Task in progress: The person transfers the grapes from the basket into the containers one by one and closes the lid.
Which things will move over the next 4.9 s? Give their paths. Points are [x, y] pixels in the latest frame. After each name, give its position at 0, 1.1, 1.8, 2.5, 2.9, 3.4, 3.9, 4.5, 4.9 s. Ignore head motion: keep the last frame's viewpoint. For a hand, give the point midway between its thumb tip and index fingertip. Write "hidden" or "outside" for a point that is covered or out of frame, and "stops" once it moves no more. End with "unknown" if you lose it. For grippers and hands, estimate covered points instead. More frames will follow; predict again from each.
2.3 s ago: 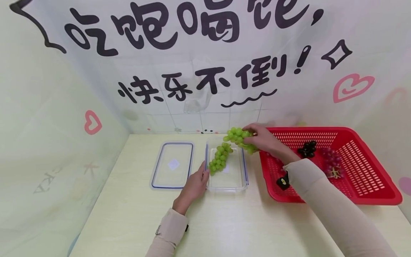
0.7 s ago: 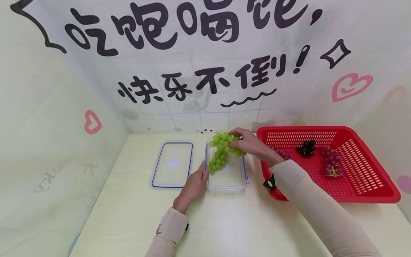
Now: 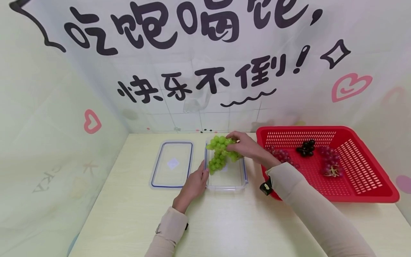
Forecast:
green grape bunch: [224, 147] [224, 158] [222, 166] [221, 169] stops
right hand: [219, 143] [219, 153] [216, 162] [220, 157] [224, 148] [236, 140] [250, 136] [265, 139] [269, 143]

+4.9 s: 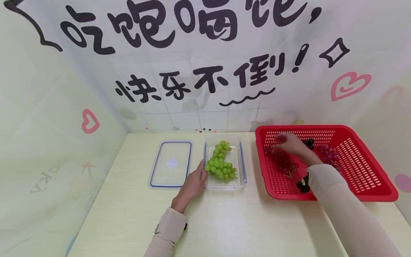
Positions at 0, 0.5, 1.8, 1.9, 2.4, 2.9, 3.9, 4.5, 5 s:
red grape bunch: [281, 158] [281, 158] [280, 157] [280, 157] [280, 155] [279, 152] [278, 144] [276, 139] [270, 138]
right hand: [268, 142] [269, 148] [268, 154] [268, 154] [268, 151] [268, 147] [268, 139] [266, 135] [260, 132]

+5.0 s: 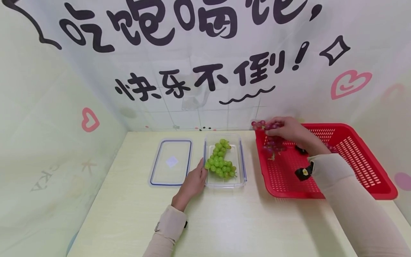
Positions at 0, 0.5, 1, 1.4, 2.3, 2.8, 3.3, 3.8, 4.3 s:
red grape bunch: [270, 136] [259, 137] [251, 139] [243, 139] [235, 145] [232, 148] stops
right hand: [260, 131] [248, 132] [240, 133] [233, 134] [226, 139] [223, 142] [222, 142] [225, 140] [229, 138]

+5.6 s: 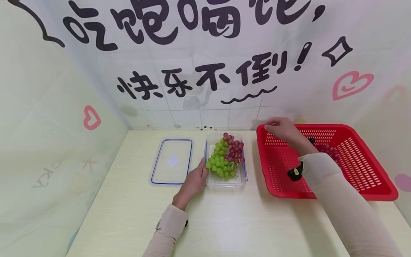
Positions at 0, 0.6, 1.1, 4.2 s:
right hand: [259, 127] [272, 128] [282, 129] [314, 148]

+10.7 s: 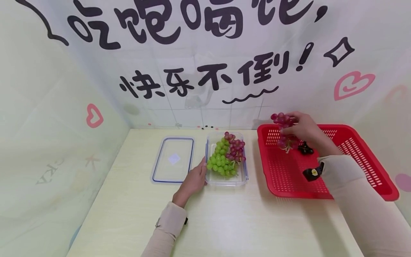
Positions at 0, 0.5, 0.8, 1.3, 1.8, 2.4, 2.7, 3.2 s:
red grape bunch: [285, 131] [275, 132] [269, 133] [259, 137] [246, 141] [236, 147] [233, 150] [230, 157]
right hand: [276, 124] [265, 126] [258, 127] [248, 131] [236, 136] [225, 144] [221, 149] [216, 156]

